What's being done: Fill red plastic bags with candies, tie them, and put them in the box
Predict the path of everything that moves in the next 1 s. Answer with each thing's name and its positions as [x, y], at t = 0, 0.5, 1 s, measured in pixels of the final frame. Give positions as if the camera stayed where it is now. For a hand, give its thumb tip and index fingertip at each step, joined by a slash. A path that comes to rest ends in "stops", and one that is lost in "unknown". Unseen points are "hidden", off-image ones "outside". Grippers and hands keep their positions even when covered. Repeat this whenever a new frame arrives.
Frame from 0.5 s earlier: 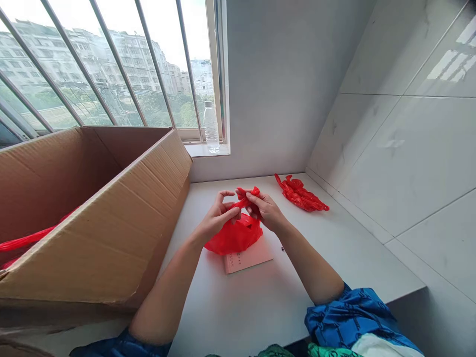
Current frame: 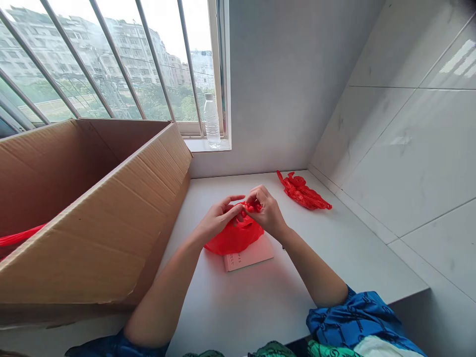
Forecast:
red plastic bag: [234, 234] [229, 225] [236, 229]
left hand: [243, 206]/[247, 200] [208, 200]/[206, 197] [234, 226]/[226, 209]
right hand: [244, 207]/[247, 206] [263, 237]/[267, 241] [241, 240]/[240, 205]

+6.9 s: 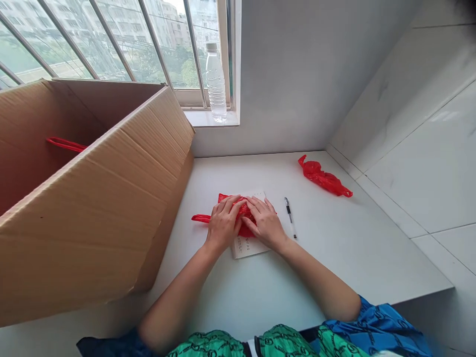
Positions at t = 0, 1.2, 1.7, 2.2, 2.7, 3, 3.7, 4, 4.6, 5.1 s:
red plastic bag: [239, 216] [252, 213] [253, 221] [245, 230] [242, 220] [255, 240] [251, 218] [250, 225] [253, 220] [258, 223]
left hand: [240, 215]/[243, 204] [247, 218]/[248, 218] [253, 214]/[253, 215] [237, 214]/[236, 206] [210, 198]/[210, 190] [247, 230]/[250, 221] [221, 195]/[218, 196] [218, 205]/[218, 202] [192, 214]/[195, 194] [251, 220]/[243, 225]
right hand: [245, 218]/[244, 203] [270, 206]/[264, 205] [263, 210]/[259, 211] [274, 210]/[272, 212] [281, 199]/[281, 203] [270, 216]/[268, 203] [279, 196]/[278, 196] [290, 210]/[285, 209] [274, 244]/[275, 231] [269, 229]/[270, 227]

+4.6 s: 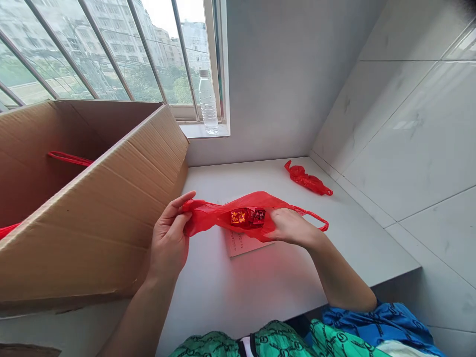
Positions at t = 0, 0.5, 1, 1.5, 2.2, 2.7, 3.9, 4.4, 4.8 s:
dark wrapped candy: [257, 216] [257, 216] [257, 217] [249, 212] [242, 216] [242, 216] hidden hidden hidden
red and white patterned candy: hidden hidden hidden hidden hidden hidden [255, 217] [245, 215] [244, 213]
left hand: [190, 211]/[193, 195] [243, 218]/[236, 224] [243, 216]/[244, 216] [245, 213]/[245, 208] [236, 217]/[235, 202] [236, 219]/[236, 206] [238, 226]/[241, 227] [235, 219]/[237, 219] [238, 221]/[237, 214]
right hand: [264, 238]/[264, 226] [260, 226]/[261, 224] [258, 221]/[263, 218] [257, 218]/[240, 202] [249, 206]/[250, 205] [248, 206]/[244, 211] [267, 222]/[262, 221] [248, 227]/[244, 208] [246, 218]/[245, 217]

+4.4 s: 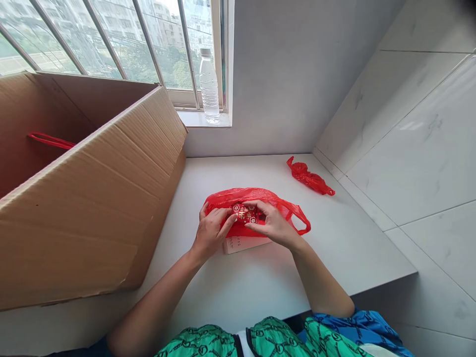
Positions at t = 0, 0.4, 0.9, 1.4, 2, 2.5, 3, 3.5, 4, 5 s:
red plastic bag: [249, 211] [250, 211] [250, 211] [248, 211] [248, 215] [250, 211] [250, 213] [248, 214] [251, 213] [272, 226]
red and white patterned candy: [245, 213] [244, 212] [243, 216] hidden hidden hidden hidden [246, 202] [246, 202] hidden
left hand: [234, 216]/[235, 216] [236, 219]/[235, 211] [231, 216]/[229, 225] [228, 220]/[229, 215] [235, 228]/[231, 212] [232, 218]/[235, 207] [232, 220]/[235, 205] [209, 227]/[209, 212] [219, 207]/[211, 214] [251, 268]/[266, 226]
right hand: [247, 226]/[243, 206] [245, 217]/[244, 215] [249, 212]/[252, 219] unknown

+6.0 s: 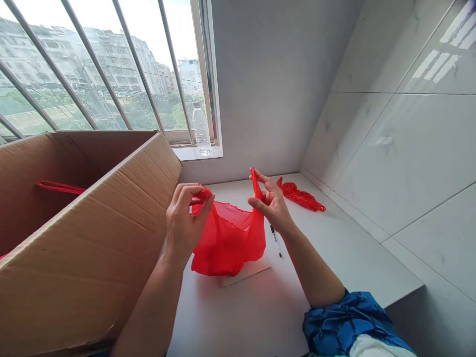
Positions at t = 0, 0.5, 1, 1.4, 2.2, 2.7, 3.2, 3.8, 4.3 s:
red plastic bag: [227, 240] [231, 244] [232, 242] [234, 245] [228, 245] [231, 244] [233, 250] stops
left hand: [214, 200]/[208, 196] [236, 217]/[222, 185] [227, 204]/[233, 214] [234, 213]/[237, 210] [219, 203]/[221, 199] [196, 225]/[194, 217] [231, 243]/[231, 227] stops
right hand: [249, 199]/[253, 169] [239, 199]/[227, 199] [240, 207]/[233, 189] [243, 196]/[228, 202] [246, 229]/[258, 235] [274, 236]/[268, 229] [229, 251]/[233, 218] [231, 252]/[233, 226] [232, 252]/[232, 227]

